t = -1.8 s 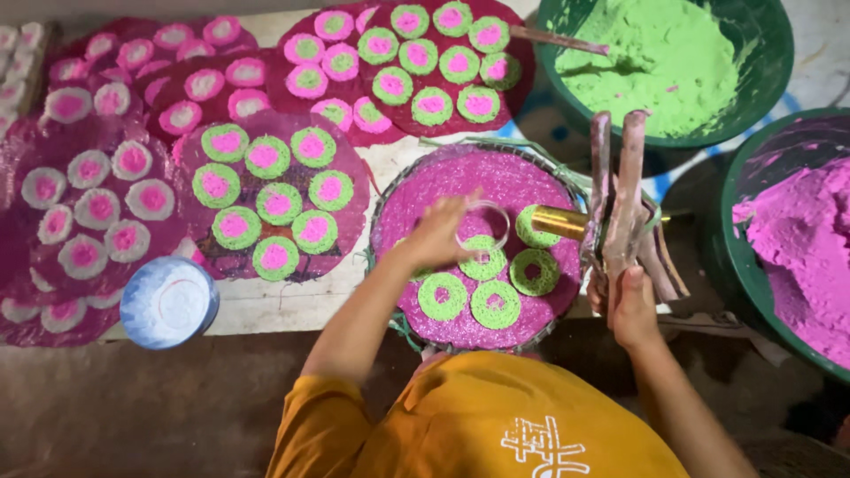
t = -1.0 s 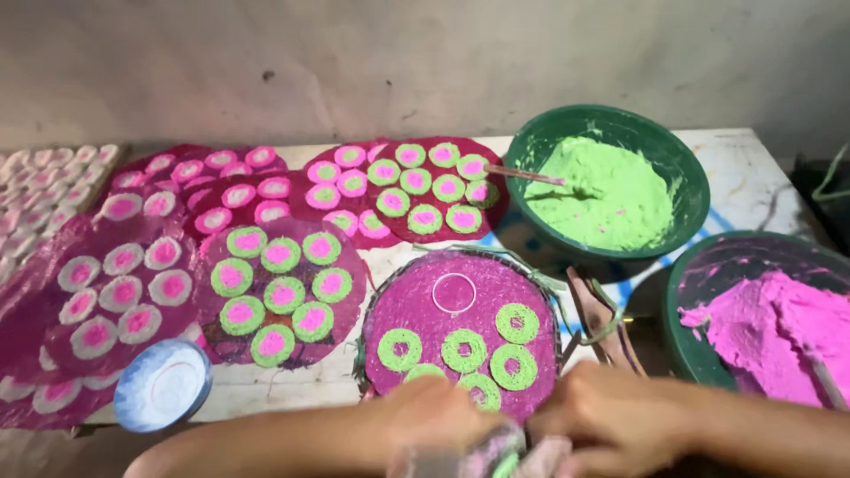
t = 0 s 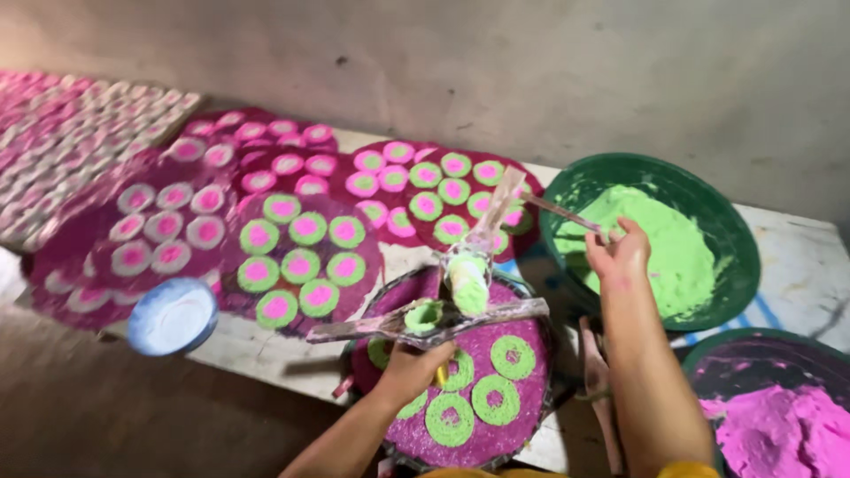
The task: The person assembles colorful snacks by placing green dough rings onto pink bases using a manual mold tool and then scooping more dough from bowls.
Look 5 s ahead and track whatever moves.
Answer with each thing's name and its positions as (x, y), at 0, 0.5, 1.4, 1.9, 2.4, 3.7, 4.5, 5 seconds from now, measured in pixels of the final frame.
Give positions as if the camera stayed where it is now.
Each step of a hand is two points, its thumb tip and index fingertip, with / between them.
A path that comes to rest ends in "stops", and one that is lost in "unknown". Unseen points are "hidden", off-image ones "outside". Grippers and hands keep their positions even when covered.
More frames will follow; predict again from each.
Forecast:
wooden dough press with brass nozzle: (442, 308) (434, 300) (482, 329) (416, 269) (423, 325) (437, 304) (509, 351) (430, 423)
wooden spatula with green dough: (578, 219) (603, 214) (633, 336) (565, 359) (555, 349) (587, 339) (680, 296) (680, 296)
left hand: (452, 345)/(452, 341) (449, 336)/(439, 314) (478, 361)/(487, 361) (444, 294)/(442, 284) (405, 311)/(428, 294) (448, 303)/(439, 272) (469, 392)/(495, 357) (443, 445)/(455, 430)
right hand: (612, 215)/(613, 215) (601, 220)/(592, 209) (643, 368)/(642, 331) (575, 383)/(561, 358) (480, 365)/(458, 336) (494, 341)/(484, 320) (567, 309)/(599, 223) (446, 449)/(439, 388)

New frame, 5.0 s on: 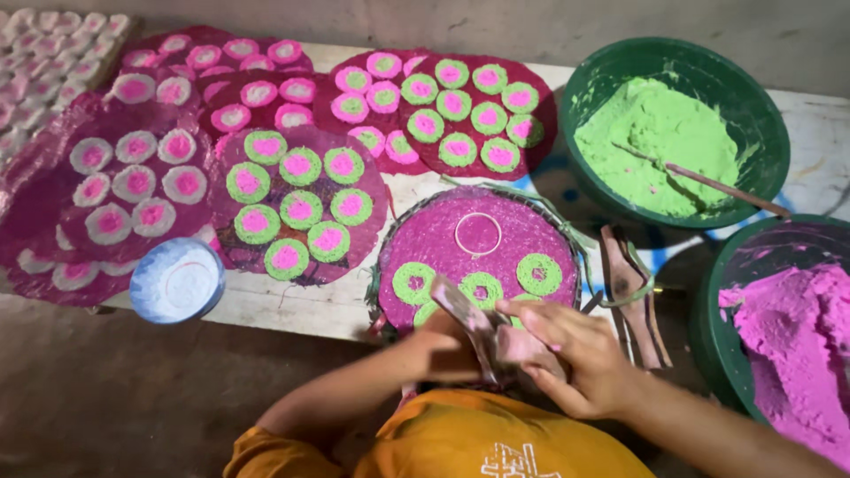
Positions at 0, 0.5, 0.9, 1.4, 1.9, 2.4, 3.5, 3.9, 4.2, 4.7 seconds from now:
wooden dough press with brass nozzle: (498, 343) (571, 320) (639, 353) (623, 307) (597, 288) (617, 309) (475, 252) (480, 242) (473, 251) (595, 246)
thin white ring mold: (477, 234) (477, 234) (477, 234) (477, 234) (477, 234) (473, 272) (463, 264) stops
round tray with pink mesh mat: (478, 283) (478, 283) (481, 291) (466, 287) (496, 309) (499, 298) stops
left hand: (504, 360)/(510, 344) (483, 264)/(493, 230) (433, 200)/(431, 206) (364, 284)/(367, 275) (446, 307)/(430, 286) (458, 267)/(454, 261) (397, 208)/(410, 213) (405, 192)/(418, 199) (401, 202)/(413, 207) (477, 298)/(453, 235)
right hand: (531, 364)/(526, 309) (571, 405)/(566, 357) (586, 412)/(603, 366) (583, 364)/(583, 340) (558, 354)/(557, 322) (571, 371)/(574, 344) (506, 254)/(529, 298) (503, 248)/(522, 276) (503, 259)/(517, 290) (637, 270)/(593, 292)

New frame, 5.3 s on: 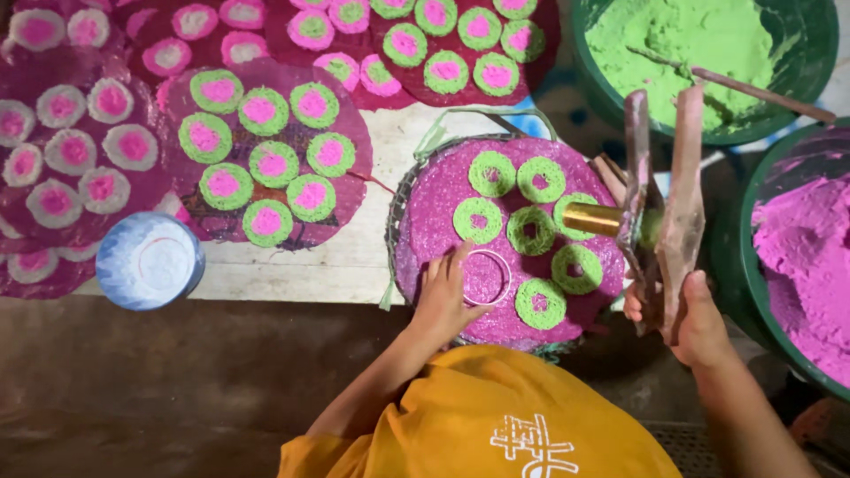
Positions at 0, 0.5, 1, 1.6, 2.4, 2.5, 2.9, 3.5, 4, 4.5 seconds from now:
wooden dough press with brass nozzle: (659, 228) (573, 245) (498, 252) (505, 239) (623, 233) (626, 234) (660, 239) (505, 363) (604, 404) (581, 275)
thin white ring mold: (483, 278) (488, 273) (488, 273) (488, 273) (488, 274) (486, 274) (437, 259) (446, 247) stops
left hand: (492, 307)/(467, 239) (472, 245)/(471, 211) (376, 205)/(412, 217) (400, 195)/(423, 212) (505, 302)/(461, 250) (505, 304)/(466, 251) (461, 287)/(414, 243) (528, 400)/(543, 367) (565, 392)/(567, 381) (526, 289)/(542, 253)
right hand: (702, 269)/(635, 273) (620, 275)/(590, 309) (533, 253)/(553, 279) (537, 246)/(554, 255) (670, 269)/(636, 290) (676, 280)/(628, 287) (708, 291)/(645, 300) (581, 403)/(592, 353) (709, 466)/(716, 431) (836, 313)/outside

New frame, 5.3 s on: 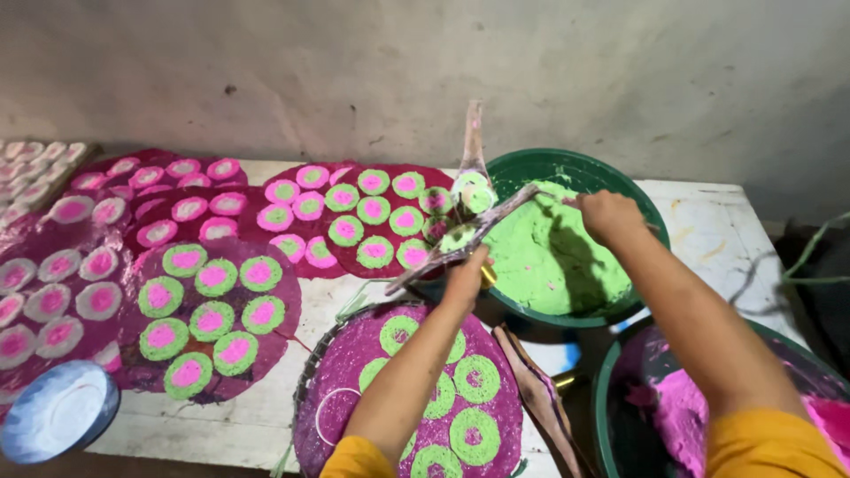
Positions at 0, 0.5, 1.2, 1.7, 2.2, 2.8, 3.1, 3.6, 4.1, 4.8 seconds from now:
wooden dough press with brass nozzle: (465, 231) (478, 235) (415, 278) (336, 393) (281, 420) (262, 408) (211, 361) (232, 340) (277, 285) (286, 446)
wooden spatula with green dough: (574, 202) (548, 237) (554, 277) (474, 402) (400, 446) (375, 429) (345, 379) (357, 358) (485, 299) (592, 316)
left hand: (484, 252)/(488, 254) (494, 251)/(496, 250) (420, 299)/(409, 277) (351, 416)/(355, 378) (300, 419)/(302, 392) (283, 398)/(287, 368) (239, 364)/(234, 340) (264, 337)/(207, 294) (299, 312)/(294, 297) (302, 464)/(312, 429)
right hand: (584, 213)/(587, 216) (553, 240)/(552, 239) (581, 310)/(557, 290) (391, 446)/(360, 415) outside/(294, 447) (274, 468)/(266, 441) (337, 429)/(324, 394) (348, 402)/(344, 365) (494, 339)/(489, 314) (308, 438)/(304, 353)

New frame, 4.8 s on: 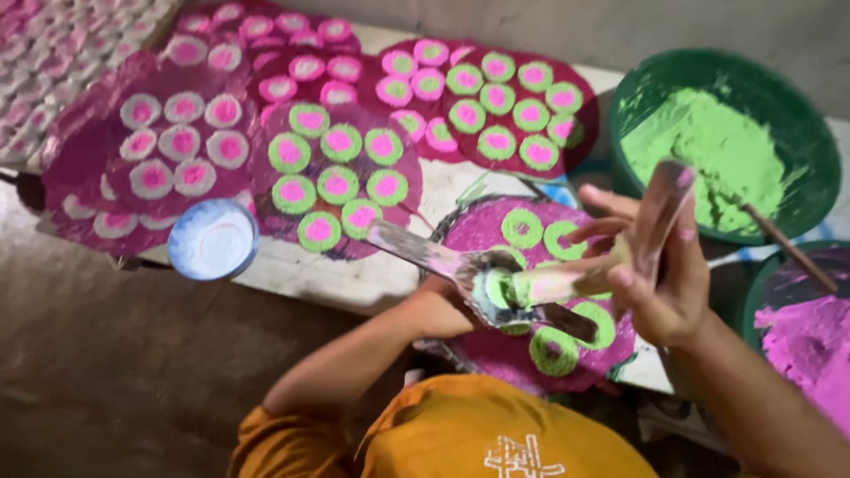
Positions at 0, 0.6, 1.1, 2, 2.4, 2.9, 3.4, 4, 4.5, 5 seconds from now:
wooden dough press with brass nozzle: (538, 283) (504, 271) (504, 271) (485, 260) (480, 275) (650, 272) (705, 301) (683, 300) (616, 279) (500, 262)
thin white ring mold: (469, 294) (469, 294) (469, 294) (469, 294) (469, 294) (470, 298) (472, 241) (473, 247) (471, 263) (471, 263)
round tray with pink mesh mat: (531, 295) (531, 295) (531, 295) (531, 295) (531, 295) (531, 295) (531, 295) (538, 306) (539, 312) (542, 316)
left hand: (513, 309)/(520, 281) (494, 304)/(505, 268) (402, 214)/(429, 216) (393, 215)/(416, 223) (404, 230)/(418, 234) (472, 330)/(462, 258) (473, 270)/(468, 199) (437, 264)/(456, 228) (445, 284)/(445, 247) (433, 192)/(452, 189)
right hand: (615, 269)/(660, 181) (555, 303)/(530, 264) (548, 272)/(554, 321) (508, 270)/(519, 284) (519, 281)/(536, 314) (698, 309)/(636, 304) (746, 352)/(676, 335) (718, 344)/(649, 326) (657, 318)/(597, 306) (548, 263)/(545, 306)

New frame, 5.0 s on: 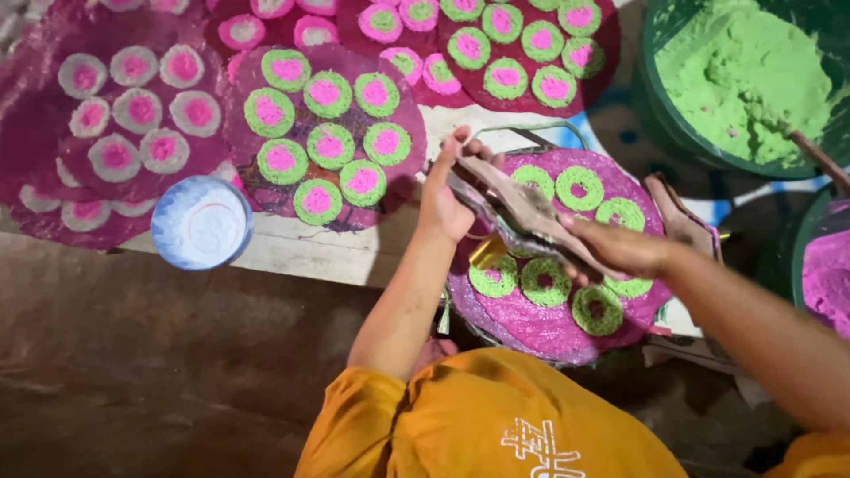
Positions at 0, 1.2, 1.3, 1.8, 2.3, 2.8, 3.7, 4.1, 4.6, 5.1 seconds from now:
wooden dough press with brass nozzle: (522, 219) (491, 196) (499, 199) (629, 176) (686, 213) (569, 129) outside outside outside outside
thin white ring mold: (486, 218) (486, 218) (486, 218) (481, 216) (474, 205) (399, 264) (463, 269) stops
left hand: (442, 144)/(463, 137) (414, 143)/(421, 159) (424, 148)/(430, 164) (478, 245)/(471, 173) (469, 244)/(450, 173) (405, 291)/(368, 240) (506, 247)/(497, 213) (498, 256)/(490, 224) (505, 252)/(500, 220) (527, 251)/(525, 223)
right hand: (574, 215)/(569, 260) (523, 195)/(531, 218) (531, 196)/(543, 225) (681, 202)/(643, 238) (726, 257)/(664, 252) (570, 188)/(580, 184) outside outside outside (739, 288)/(793, 251)

